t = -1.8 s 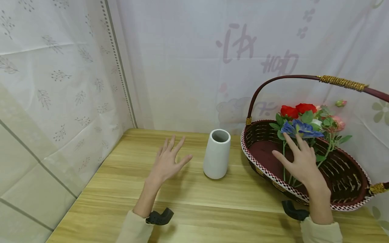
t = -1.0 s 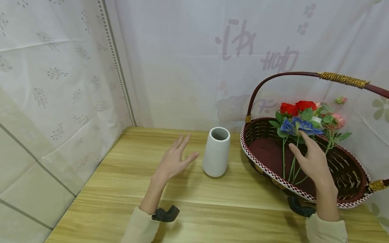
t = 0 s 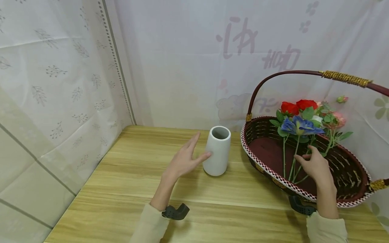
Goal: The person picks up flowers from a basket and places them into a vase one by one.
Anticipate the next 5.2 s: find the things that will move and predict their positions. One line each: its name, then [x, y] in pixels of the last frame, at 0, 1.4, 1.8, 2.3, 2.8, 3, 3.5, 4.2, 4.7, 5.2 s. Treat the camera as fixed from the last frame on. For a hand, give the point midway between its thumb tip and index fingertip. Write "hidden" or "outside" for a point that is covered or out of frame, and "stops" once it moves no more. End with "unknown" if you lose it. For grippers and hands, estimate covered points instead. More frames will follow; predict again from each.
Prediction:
blue iris flower: [300, 128] [292, 127] [300, 127] [316, 124] [333, 119] [341, 119] [356, 116] [344, 109] [312, 105] [298, 99]
left hand: [199, 143] [211, 144] [213, 144] stops
right hand: [299, 150] [292, 164] [293, 164] [300, 157] [305, 144] [308, 143] [316, 139] [309, 134] [285, 135] [273, 133]

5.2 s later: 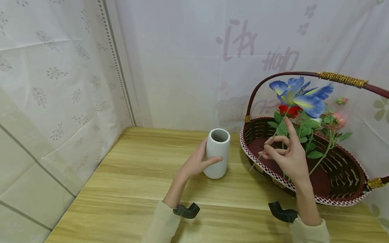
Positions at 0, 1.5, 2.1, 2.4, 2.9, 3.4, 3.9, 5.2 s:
blue iris flower: [298, 99] [307, 88] [269, 79] [254, 76] [229, 77] [214, 79] [206, 83] [202, 91]
right hand: [273, 134] [259, 117] [239, 117] [232, 118] [222, 121] [217, 123] [214, 125] [210, 128]

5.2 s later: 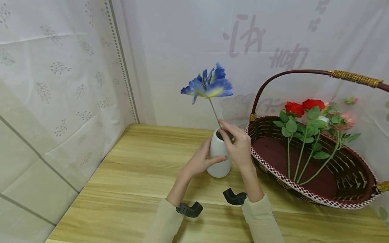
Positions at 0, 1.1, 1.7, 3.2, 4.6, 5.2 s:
blue iris flower: [208, 89] [213, 94] [216, 98] [209, 110] [214, 125] [214, 125]
right hand: [215, 126] [217, 126] [217, 127] [212, 132] [222, 130] [226, 130]

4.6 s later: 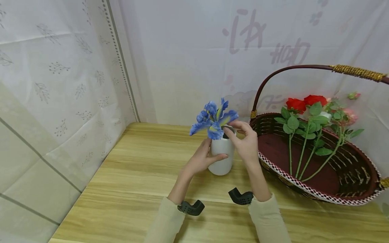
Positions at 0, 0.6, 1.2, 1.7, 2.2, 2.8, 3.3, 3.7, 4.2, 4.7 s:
right hand: [222, 128] [226, 128] [231, 131] [239, 135] [249, 135] [260, 134] [270, 133] [277, 133] [287, 133] [288, 137]

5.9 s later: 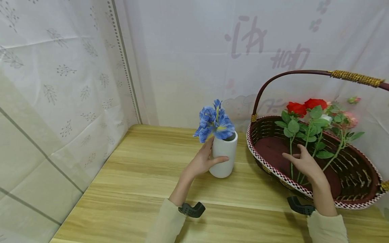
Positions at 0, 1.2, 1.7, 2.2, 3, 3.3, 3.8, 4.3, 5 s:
red rose with leafy stem: [293, 126] [293, 126] [297, 124] [300, 122] [307, 122] [310, 120] [320, 119] [327, 118] [332, 122]
right hand: [288, 148] [287, 147] [295, 146] [297, 148] [301, 142] [303, 140] [305, 136] stops

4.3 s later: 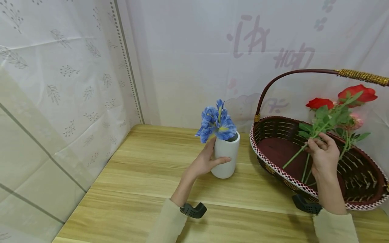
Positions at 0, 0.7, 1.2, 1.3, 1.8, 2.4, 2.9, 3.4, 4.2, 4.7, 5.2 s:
red rose with leafy stem: [331, 119] [337, 124] [330, 121] [329, 121] [324, 120] [320, 120] [309, 119] [299, 119] [286, 115] [276, 111] [276, 105]
right hand: [312, 136] [311, 136] [308, 136] [308, 136] [304, 135] [299, 134] [288, 135] [280, 136] [271, 135] [265, 136] [264, 129]

